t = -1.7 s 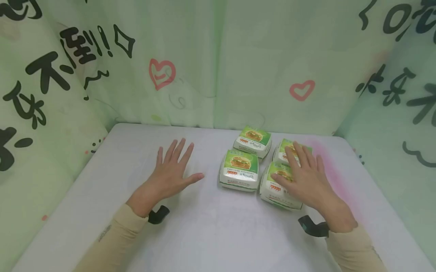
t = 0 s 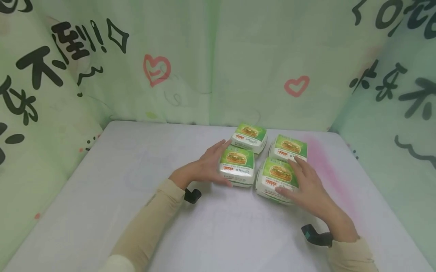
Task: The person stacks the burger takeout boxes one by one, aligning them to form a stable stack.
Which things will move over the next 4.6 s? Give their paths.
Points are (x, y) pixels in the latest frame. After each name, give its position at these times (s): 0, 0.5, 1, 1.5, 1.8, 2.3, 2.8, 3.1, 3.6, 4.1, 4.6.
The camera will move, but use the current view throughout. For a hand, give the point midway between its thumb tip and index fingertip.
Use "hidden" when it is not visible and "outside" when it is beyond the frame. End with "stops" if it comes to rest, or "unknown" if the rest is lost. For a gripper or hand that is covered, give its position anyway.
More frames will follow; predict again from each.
green and white burger box: (237, 166) (237, 166) (236, 166) (236, 166) (232, 165) (226, 163) (220, 167) (217, 171) (215, 176) (215, 179) (212, 180)
green and white burger box: (277, 180) (277, 180) (277, 180) (277, 180) (277, 181) (276, 182) (275, 182) (275, 183) (274, 181) (273, 178) (264, 169)
left hand: (238, 160) (240, 161) (237, 161) (235, 161) (232, 160) (225, 158) (219, 161) (216, 165) (215, 170) stops
right hand: (286, 173) (285, 178) (288, 182) (289, 183) unknown

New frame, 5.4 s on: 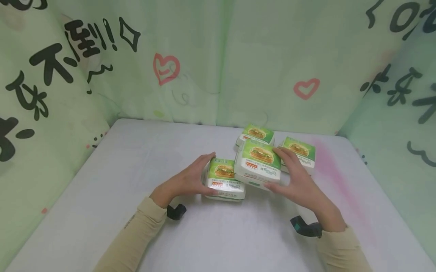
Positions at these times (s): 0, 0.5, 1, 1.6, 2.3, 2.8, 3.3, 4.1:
green and white burger box: (258, 164) (250, 163) (241, 164) (234, 165) (230, 168) stops
left hand: (223, 171) (223, 172) (222, 166) (224, 161) stops
right hand: (272, 165) (265, 165) (257, 166) (251, 165) (246, 167) (248, 168) (264, 160) (286, 154)

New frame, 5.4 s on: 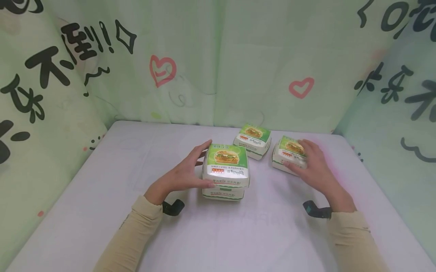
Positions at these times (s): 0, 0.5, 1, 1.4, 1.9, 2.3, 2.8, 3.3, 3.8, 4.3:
right hand: (295, 151) (300, 150) (300, 151) (301, 152) (304, 152) (305, 153) (306, 154) (307, 154) (309, 149) (308, 144)

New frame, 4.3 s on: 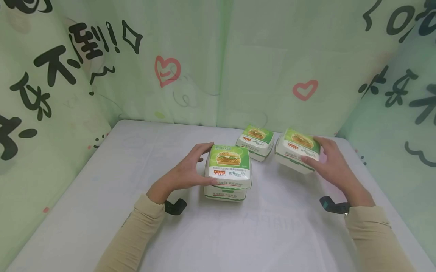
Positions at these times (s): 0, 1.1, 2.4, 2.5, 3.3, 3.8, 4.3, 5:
green and white burger box: (228, 167) (228, 167) (229, 169) (229, 169) (229, 176) (230, 180) stops
green and white burger box: (298, 150) (285, 142) (259, 143) (257, 144) (238, 149) (236, 151) (232, 151) (231, 151)
right hand: (311, 146) (298, 140) (274, 140) (271, 140) (253, 146) (250, 149) stops

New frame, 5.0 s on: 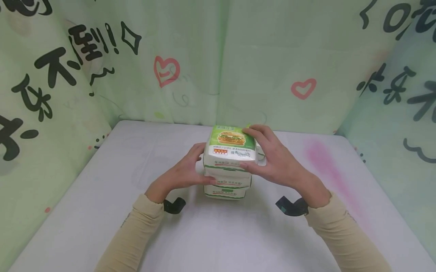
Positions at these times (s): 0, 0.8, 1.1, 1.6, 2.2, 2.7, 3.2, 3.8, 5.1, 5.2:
green and white burger box: (260, 148) (260, 148) (260, 148) (260, 148) (260, 148) (260, 148) (260, 140) (256, 139) (258, 141) (259, 142)
left hand: (222, 163) (219, 148) stops
right hand: (247, 147) (248, 147) (256, 138) (268, 131) (270, 133) (270, 137) (269, 137) (263, 136) (266, 141) (266, 141)

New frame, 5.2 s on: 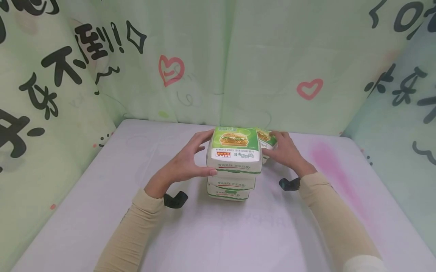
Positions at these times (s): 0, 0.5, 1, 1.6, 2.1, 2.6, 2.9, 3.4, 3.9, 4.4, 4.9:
green and white burger box: (265, 144) (266, 142) (265, 139) (265, 132) (265, 123) (265, 115) (264, 111) (264, 106) (254, 115) (245, 122) (242, 127)
right hand: (271, 141) (272, 140) (272, 139) (276, 131) (280, 122) (282, 114) (281, 110) (281, 104) (274, 110) (265, 118) (261, 122)

